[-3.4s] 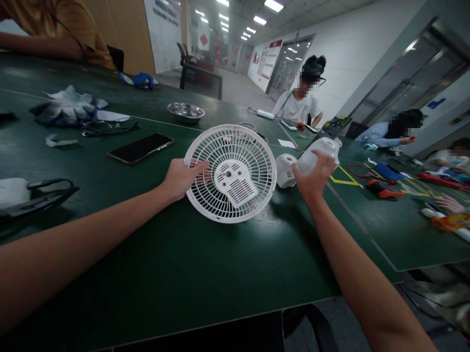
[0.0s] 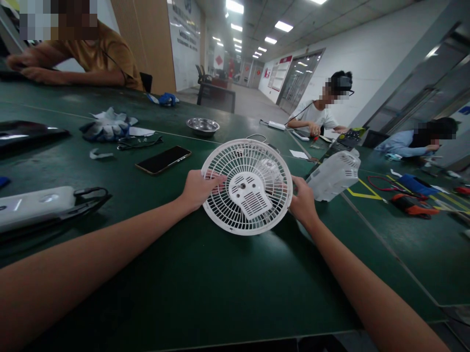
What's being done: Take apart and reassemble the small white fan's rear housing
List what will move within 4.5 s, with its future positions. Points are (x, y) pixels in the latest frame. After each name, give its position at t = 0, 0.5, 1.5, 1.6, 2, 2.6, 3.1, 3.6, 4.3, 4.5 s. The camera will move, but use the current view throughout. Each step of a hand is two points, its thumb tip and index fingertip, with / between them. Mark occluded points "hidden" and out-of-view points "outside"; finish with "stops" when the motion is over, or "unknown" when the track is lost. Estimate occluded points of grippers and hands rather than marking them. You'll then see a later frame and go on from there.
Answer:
white fan grille with motor: (247, 187) (253, 180) (235, 201) (235, 201) (234, 205) (232, 219) (232, 219) (231, 220) (241, 211) (240, 215)
white vented motor cover: (270, 174) (270, 174) (277, 171) (282, 168) (257, 176) (254, 191) (254, 188) (254, 191) (252, 185) (251, 188)
left hand: (227, 177)/(223, 177) (203, 156)/(222, 168) (220, 176)/(228, 176) (220, 176)/(227, 176) (222, 171)/(222, 166) (243, 210)/(241, 191) (243, 208)/(241, 190) (242, 211)/(243, 190) (239, 211)/(246, 157) (239, 213)/(250, 161)

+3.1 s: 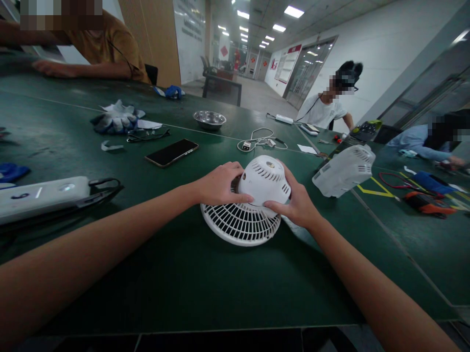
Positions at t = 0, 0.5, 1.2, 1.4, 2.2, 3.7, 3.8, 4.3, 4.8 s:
white fan grille with motor: (241, 212) (240, 213) (250, 205) (249, 209) (251, 209) (260, 179) (258, 180) (251, 177) (252, 177)
stack of white motor covers: (344, 170) (344, 170) (344, 170) (344, 170) (344, 170) (344, 170) (344, 170) (354, 166) (359, 164)
white vented motor cover: (264, 182) (264, 184) (262, 178) (261, 181) (264, 182) (287, 177) (298, 169) (307, 177) (307, 177)
left hand: (253, 201)/(250, 184) (252, 204)/(252, 183) (248, 204)/(256, 150) (249, 207)/(261, 154) (258, 209)/(263, 160) (238, 169)/(237, 169) (237, 170)/(236, 170) (233, 170)/(233, 169) (233, 170)/(233, 168)
right hand: (263, 204)/(274, 159) (262, 207)/(274, 160) (265, 207)/(279, 162) (266, 212)/(276, 167) (261, 209)/(276, 166) (293, 174)/(291, 168) (296, 177)/(307, 164) (315, 174)/(333, 160) (338, 172)/(376, 172)

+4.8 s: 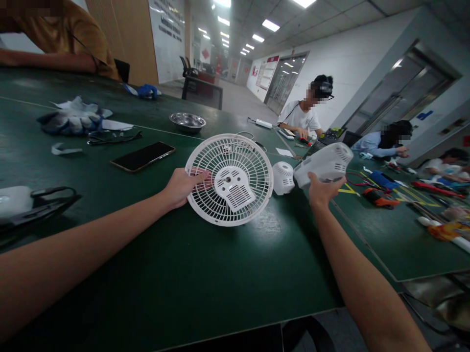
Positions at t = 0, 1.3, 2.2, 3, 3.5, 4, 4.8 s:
white fan grille with motor: (229, 180) (229, 180) (230, 181) (231, 179) (237, 175) (229, 195) (226, 196)
stack of white motor covers: (323, 165) (319, 167) (306, 175) stops
white vented motor cover: hidden hidden (306, 156) (259, 171) (259, 171) (259, 171) (268, 170)
left hand: (210, 174)/(210, 172) (209, 174)/(209, 172) (210, 174)/(210, 173) (209, 172)/(207, 173) (212, 171)/(212, 170) (204, 163)/(218, 174) (210, 175)/(217, 174)
right hand: (309, 173)/(338, 172) (320, 168)/(337, 166) (299, 170)/(318, 161) (258, 182)/(253, 182) (258, 183)/(250, 178) (249, 198)/(265, 169) (271, 174)/(276, 170)

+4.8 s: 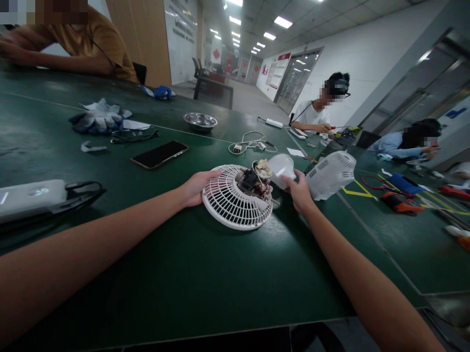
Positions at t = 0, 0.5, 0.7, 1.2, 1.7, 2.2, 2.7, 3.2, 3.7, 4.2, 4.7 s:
white fan grille with motor: (238, 196) (237, 197) (237, 197) (240, 204) (230, 220) (229, 220) (229, 221) (229, 221) (238, 209) (240, 212) (241, 213)
white vented motor cover: (281, 170) (266, 172) (266, 172) (259, 178) (254, 190) (254, 186) (255, 189) (254, 187) (254, 188) (252, 190) (251, 192)
left hand: (223, 174)/(229, 173) (223, 175)/(230, 175) (222, 174)/(228, 172) (242, 198)/(244, 168) (238, 211)/(243, 187) (239, 206)/(242, 186) (239, 209)/(243, 188) (241, 207)/(244, 187) (239, 199)/(249, 163) (241, 214)/(254, 163) (241, 214)/(252, 168)
right hand: (284, 175)/(288, 171) (265, 196)/(287, 161) (263, 196)/(287, 159) (262, 201)/(272, 164) (257, 215)/(264, 172) (257, 209)/(264, 175) (260, 212)/(264, 179) (255, 211)/(261, 177) (256, 216)/(265, 170) (259, 215)/(261, 174) (258, 217)/(259, 175)

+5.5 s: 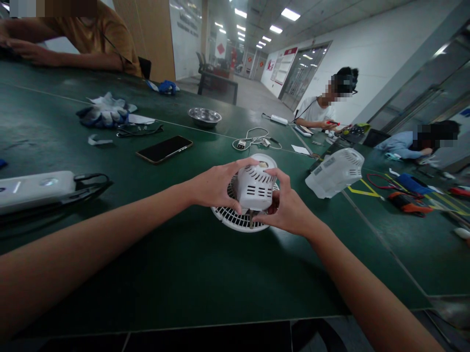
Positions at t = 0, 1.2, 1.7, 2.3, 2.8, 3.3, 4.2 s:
white fan grille with motor: (242, 207) (252, 172) (254, 182) (246, 177) stops
stack of white motor covers: (335, 173) (335, 173) (335, 173) (340, 168) (367, 150) (348, 159) (336, 170)
white vented motor cover: (256, 188) (267, 182) (303, 169) (302, 177) (302, 177) hidden hidden
left hand: (242, 212)/(255, 162) (230, 163)/(230, 164) (233, 171)/(229, 173) (227, 170)/(225, 170) stops
right hand: (255, 218)/(262, 172) (281, 178)/(262, 180) (294, 177)/(308, 163) (324, 177)/(352, 171) (335, 163)/(360, 164) (329, 168)/(350, 169) (333, 167)/(366, 159)

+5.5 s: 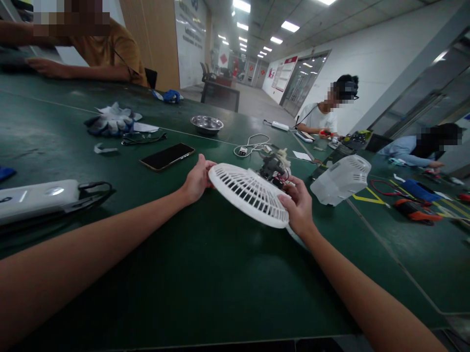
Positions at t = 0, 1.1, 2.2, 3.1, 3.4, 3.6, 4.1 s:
white fan grille with motor: (251, 192) (237, 202) (233, 221) (234, 219) (240, 219) stops
white vented motor cover: hidden (277, 172) (259, 192) (257, 192) (258, 195) stops
left hand: (210, 152)/(218, 166) (228, 174)/(228, 167) (245, 209)/(245, 188) (243, 209)/(249, 183) (246, 224)/(255, 161) (248, 228)/(257, 161) (248, 222)/(257, 169)
right hand: (277, 194)/(282, 179) (291, 179)/(286, 170) (262, 212)/(270, 171) (258, 217)/(270, 170) (264, 223)/(270, 177) (263, 226)/(267, 179) (265, 224)/(265, 180)

